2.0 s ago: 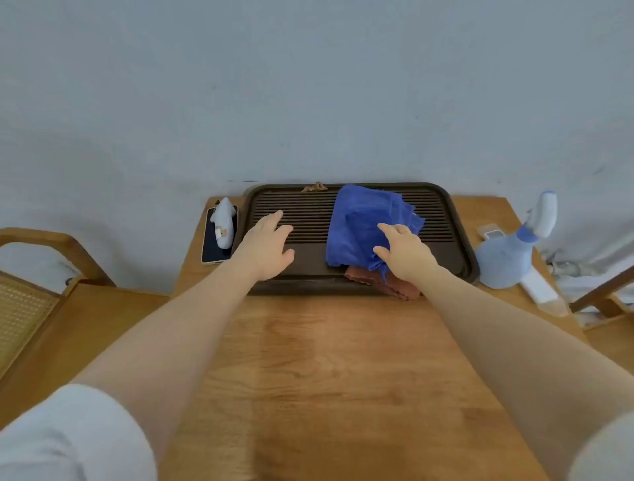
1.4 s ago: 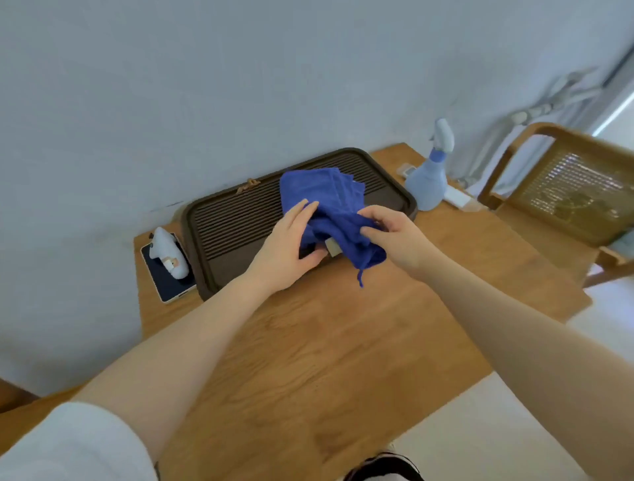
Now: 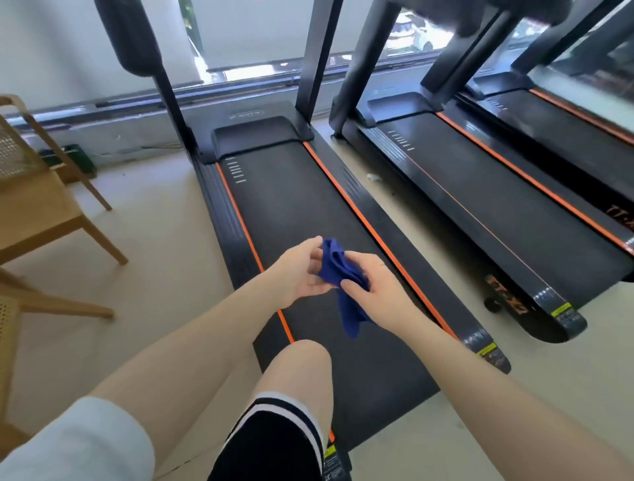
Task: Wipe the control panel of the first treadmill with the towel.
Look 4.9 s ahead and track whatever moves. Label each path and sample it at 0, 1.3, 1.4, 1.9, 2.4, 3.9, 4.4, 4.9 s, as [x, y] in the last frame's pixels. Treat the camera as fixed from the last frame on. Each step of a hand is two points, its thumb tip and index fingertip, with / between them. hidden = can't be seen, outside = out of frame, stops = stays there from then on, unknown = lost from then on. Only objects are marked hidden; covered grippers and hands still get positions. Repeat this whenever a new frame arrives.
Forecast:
dark blue towel: [343, 278] outside outside outside outside outside outside outside
left hand: [325, 240]/[334, 257] outside outside outside outside outside outside outside
right hand: [343, 280]/[339, 251] outside outside outside outside outside outside outside

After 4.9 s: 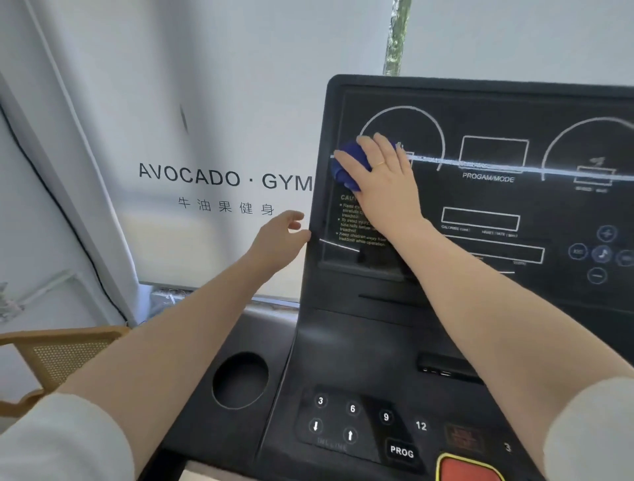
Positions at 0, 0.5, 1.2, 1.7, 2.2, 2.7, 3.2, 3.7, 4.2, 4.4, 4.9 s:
dark blue towel: [355, 165] [339, 152] [374, 96] [374, 214] [348, 280] [431, 176] [434, 177] [396, 262] [406, 266] [417, 239] [395, 217]
left hand: [307, 230]/[306, 214] [324, 184]/[317, 150] [326, 180]/[318, 145] [327, 186]/[302, 156] [316, 241]/[313, 206] [328, 241]/[308, 198] [356, 249]/[321, 189] [363, 257]/[337, 197] [362, 256]/[337, 199] [363, 255]/[339, 199] [368, 254]/[341, 195]
right hand: [362, 183]/[347, 152] [352, 174]/[335, 142] [378, 116]/[371, 81] [384, 226]/[361, 203] [357, 297]/[330, 274] [422, 190]/[429, 158] [436, 191]/[437, 160] [411, 275]/[388, 248] [409, 282]/[395, 249] [436, 258]/[416, 223] [413, 235]/[387, 210]

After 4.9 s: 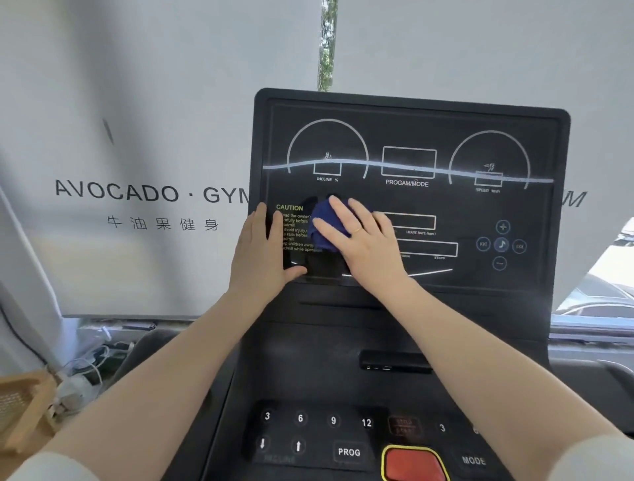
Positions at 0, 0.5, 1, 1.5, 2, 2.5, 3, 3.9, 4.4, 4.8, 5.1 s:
dark blue towel: [331, 223] [331, 155] [343, 130] [403, 119] [437, 121] [404, 193] [397, 220] [461, 155] [460, 203] [519, 135] [508, 181]
left hand: [308, 260]/[276, 205] [319, 206]/[279, 140] [320, 206]/[277, 139] [321, 207]/[277, 139] [341, 214]/[304, 154] [385, 252]/[316, 203] [381, 256]/[316, 204] [417, 234]/[362, 181] [439, 242]/[384, 191] stops
right hand: [348, 239]/[323, 216] [329, 176]/[315, 145] [346, 150]/[336, 120] [402, 143]/[399, 107] [445, 142]/[436, 113] [422, 202]/[396, 186] [411, 235]/[383, 218] [479, 170]/[458, 146] [475, 217]/[450, 200] [528, 160]/[513, 129] [530, 192]/[506, 173]

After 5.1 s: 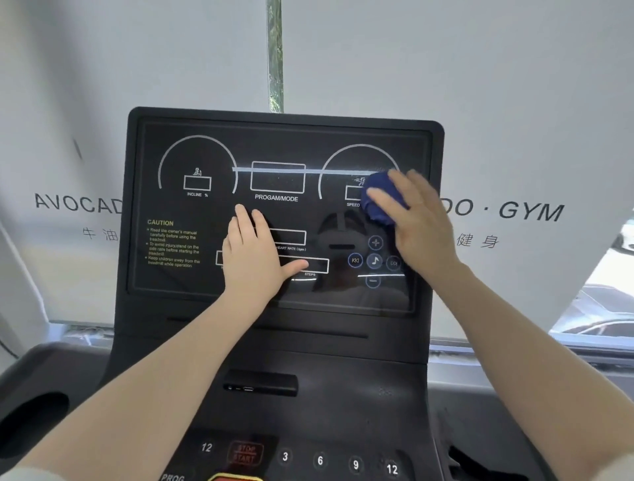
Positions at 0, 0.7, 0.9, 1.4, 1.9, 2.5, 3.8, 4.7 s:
dark blue towel: [381, 196] [385, 173] [378, 159] [254, 204] [232, 264] [304, 267] [360, 315] [166, 318]
left hand: [307, 259]/[253, 206] [288, 252]/[254, 216] [254, 245]/[244, 209] [218, 269]/[208, 229] [214, 302]/[197, 244] [215, 307]/[196, 254] [268, 332]/[211, 270] [122, 310]/[117, 274]
right hand: [401, 208]/[381, 188] [381, 186]/[395, 156] [368, 164]/[396, 143] [260, 227]/[245, 200] [232, 285]/[224, 251] [295, 287]/[300, 258] [367, 333]/[351, 314] [179, 337]/[160, 311]

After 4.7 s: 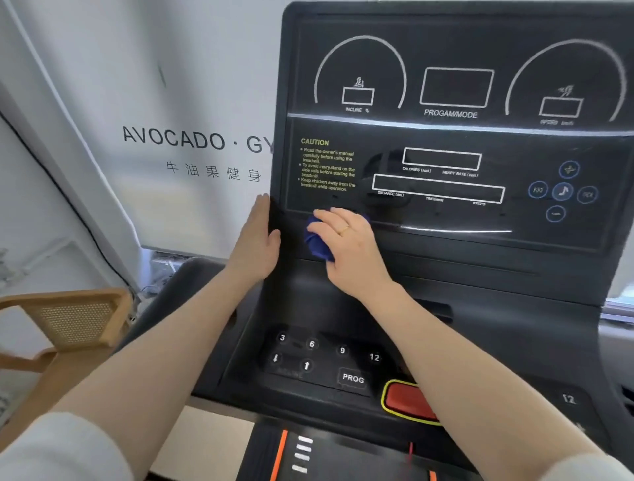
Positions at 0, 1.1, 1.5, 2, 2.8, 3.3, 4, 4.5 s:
dark blue towel: [320, 241] [343, 275] [304, 270] [413, 286] [413, 291] [568, 317] [460, 343] [315, 286]
left hand: [274, 230]/[265, 196] [277, 237]/[276, 208] [276, 237]/[275, 206] [277, 236]/[277, 213] [392, 315]/[363, 255] [399, 304]/[372, 241] [356, 270]/[363, 240] [257, 289]/[269, 270]
right hand: [333, 260]/[314, 233] [358, 289]/[335, 269] [311, 280]/[297, 271] [409, 301]/[401, 276] [419, 305]/[408, 278] [576, 335]/[562, 305] [467, 347]/[456, 323] [331, 288]/[304, 271]

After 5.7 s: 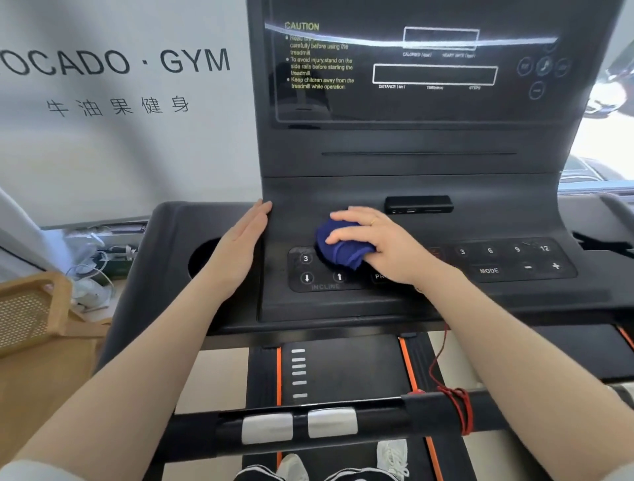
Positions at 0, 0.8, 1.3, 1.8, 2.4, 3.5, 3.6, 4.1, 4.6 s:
dark blue towel: [344, 243] [389, 265] [355, 238] [283, 299] [328, 321] [292, 315] [284, 292] [316, 285] [292, 279]
left hand: [265, 214]/[273, 198] [272, 227]/[279, 202] [262, 224]/[281, 212] [263, 237]/[274, 222] [273, 240]/[276, 224] [273, 235]/[276, 224] [269, 235]/[274, 223] [308, 312]/[279, 227] [301, 309]/[280, 227]
right hand: [363, 247]/[329, 240] [420, 263]/[372, 270] [357, 245]/[349, 215] [287, 315]/[282, 279] [338, 311]/[312, 312] [291, 333]/[277, 293] [285, 306]/[277, 263] [324, 300]/[302, 279] [295, 299]/[280, 273]

